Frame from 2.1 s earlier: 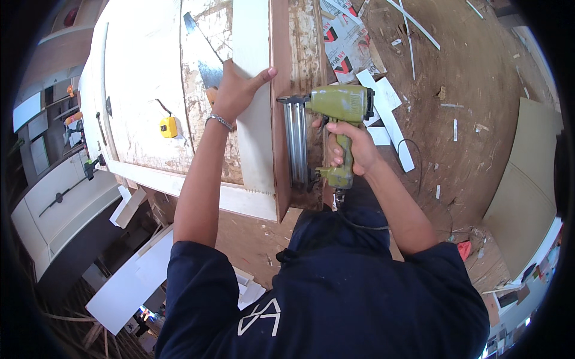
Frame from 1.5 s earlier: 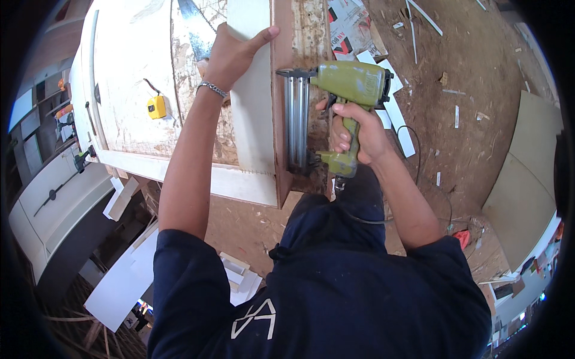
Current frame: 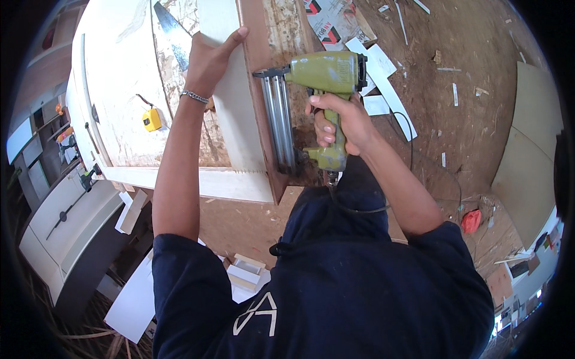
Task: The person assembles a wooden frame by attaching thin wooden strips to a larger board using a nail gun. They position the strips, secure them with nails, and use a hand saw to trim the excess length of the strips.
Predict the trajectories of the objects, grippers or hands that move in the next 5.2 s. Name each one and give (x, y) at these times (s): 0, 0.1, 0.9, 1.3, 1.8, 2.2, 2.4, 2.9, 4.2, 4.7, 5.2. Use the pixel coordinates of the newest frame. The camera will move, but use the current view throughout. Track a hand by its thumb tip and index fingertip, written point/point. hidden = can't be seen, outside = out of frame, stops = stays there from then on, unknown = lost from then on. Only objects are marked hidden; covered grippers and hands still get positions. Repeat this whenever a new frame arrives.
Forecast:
green pneumatic nail gun: (318, 97) (317, 98) (318, 130) (317, 140) (318, 160) (319, 163) (321, 175) (321, 182) (322, 200) (380, 65) outside
left hand: (250, 30)/(237, 51) (249, 31)/(236, 51) (251, 31)/(233, 48) (249, 29)/(234, 40) (242, 22)/(225, 42) (239, 22)/(216, 40) (240, 23)/(219, 39) (233, 18)/(213, 27) (229, 15)/(207, 14) outside/(200, 10) outside
right hand: (313, 100)/(302, 107) (313, 101)/(301, 108) (315, 135)/(308, 146) (315, 146)/(303, 151) (316, 166)/(305, 172) (314, 170)/(310, 178) (316, 182)/(310, 187) (316, 190)/(309, 193) (317, 208)/(307, 203) (385, 68)/(360, 67) outside

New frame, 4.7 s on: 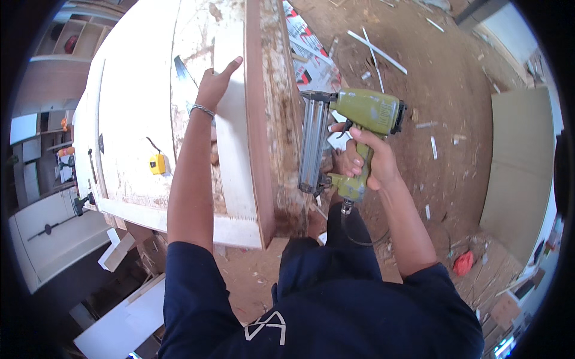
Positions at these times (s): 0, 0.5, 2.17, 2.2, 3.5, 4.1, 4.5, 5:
green pneumatic nail gun: (349, 128) (294, 43) (288, 61) (288, 63) (288, 108) (289, 135) (341, 108) (340, 105)
left hand: (241, 61)/(213, 73) (243, 44)/(217, 59) (206, 51)/(207, 63) (206, 51)/(206, 62) (209, 42)/(206, 55) (214, 40)/(213, 54) (294, 133)/(299, 137) (292, 159)/(295, 142)
right hand: (352, 130)/(334, 132) (294, 32)/(281, 44) (285, 49)/(276, 62) (285, 51)/(276, 64) (286, 97)/(281, 112) (289, 126)/(284, 137) (349, 96)/(323, 107) (347, 92)/(321, 105)

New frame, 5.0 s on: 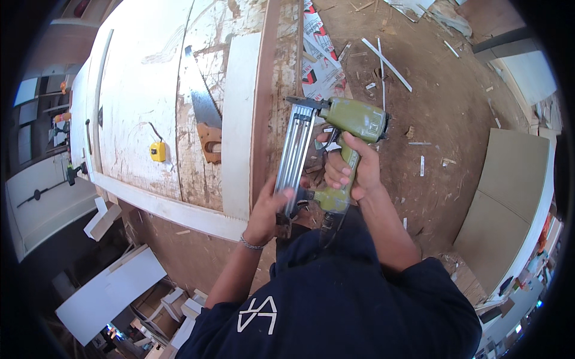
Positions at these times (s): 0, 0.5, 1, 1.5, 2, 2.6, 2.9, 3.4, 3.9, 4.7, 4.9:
green pneumatic nail gun: (337, 139) (320, 149) (292, 144) (291, 151) (317, 135) (178, 62) (186, 94) (180, 95) (164, 119) (176, 96) (169, 97)
left hand: (287, 186)/(291, 166) (207, 176)/(212, 164) (228, 183)/(224, 183) (227, 183)/(226, 191) (230, 183)/(224, 184) (232, 181)/(231, 184) (235, 179)/(237, 185) (236, 184)/(228, 180) (222, 236)/(214, 230) (201, 249)/(199, 244) (202, 245)/(199, 240)
right hand: (346, 134)/(320, 141) (320, 146)/(304, 149) (293, 142)/(280, 147) (291, 148)/(285, 158) (312, 134)/(306, 133) (199, 58)/(159, 68) (196, 89)/(175, 104) (188, 76)/(183, 76) (209, 153)/(205, 149) (191, 100)/(183, 91) (185, 93)/(181, 90)

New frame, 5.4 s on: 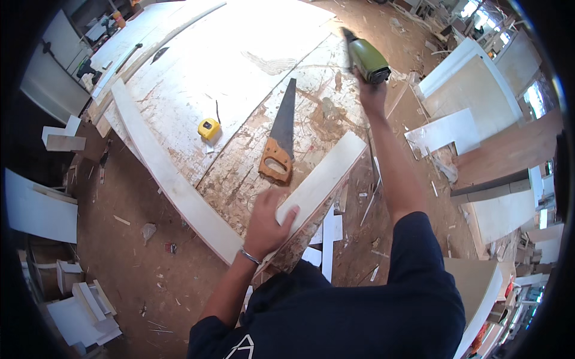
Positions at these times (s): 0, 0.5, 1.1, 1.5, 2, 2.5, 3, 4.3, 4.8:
green pneumatic nail gun: (367, 61) (379, 226) (405, 292) (400, 277) (407, 245) (413, 253) (408, 246) (361, 204) (361, 202)
left hand: (291, 212)/(284, 194) (325, 245)/(330, 239) (312, 309)/(323, 289) (338, 281)/(341, 269) (350, 242)/(354, 237) (348, 250)/(351, 249) (340, 245)/(329, 248) (338, 217)/(328, 199) (341, 216)/(332, 197)
right hand: (358, 72)/(361, 66) (387, 216)/(378, 210) (410, 279)/(399, 255) (406, 253)/(391, 231) (403, 234)/(386, 217) (404, 241)/(388, 225) (405, 241)/(388, 225) (362, 194)/(357, 201) (363, 191)/(359, 200)

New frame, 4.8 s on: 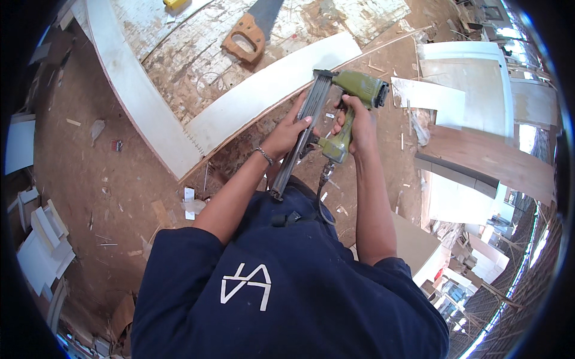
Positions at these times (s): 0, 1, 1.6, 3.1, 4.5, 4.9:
green pneumatic nail gun: (343, 106) (349, 104) (353, 100) (359, 95) (368, 140) (358, 147)
left hand: (310, 119)/(304, 95) (319, 118)/(310, 92) (325, 118)/(316, 94) (334, 115)/(330, 96) (355, 110)/(342, 129) (345, 123)/(353, 115)
right hand: (347, 96)/(338, 106) (350, 93)/(346, 101) (353, 87)/(351, 100) (356, 80)/(356, 93) (383, 135)/(363, 129) (370, 144)/(354, 137)

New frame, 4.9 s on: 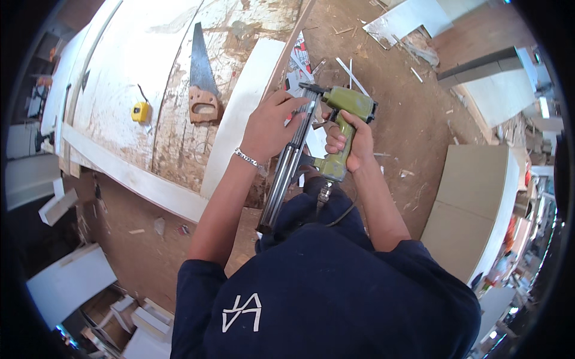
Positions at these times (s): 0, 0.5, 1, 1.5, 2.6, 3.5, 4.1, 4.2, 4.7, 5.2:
green pneumatic nail gun: (332, 122) (309, 128) (305, 128) (312, 128) (316, 127) (326, 128) (323, 132) (322, 133) (328, 138) (318, 134)
left hand: (301, 114)/(303, 101) (282, 124)/(284, 111) (272, 123)/(269, 116) (280, 120)/(273, 113) (278, 126)/(279, 110) (287, 118)/(297, 105) (293, 102)/(284, 98) (291, 101)/(281, 100) (222, 170)/(233, 160) (207, 164)/(229, 156)
right hand: (344, 111)/(326, 116) (319, 121)/(303, 130) (311, 122)/(294, 132) (319, 121)/(301, 130) (326, 120)/(307, 128) (337, 124)/(313, 124) (335, 125)/(313, 127) (333, 123)/(314, 125) (345, 123)/(328, 125) (328, 126)/(307, 130)

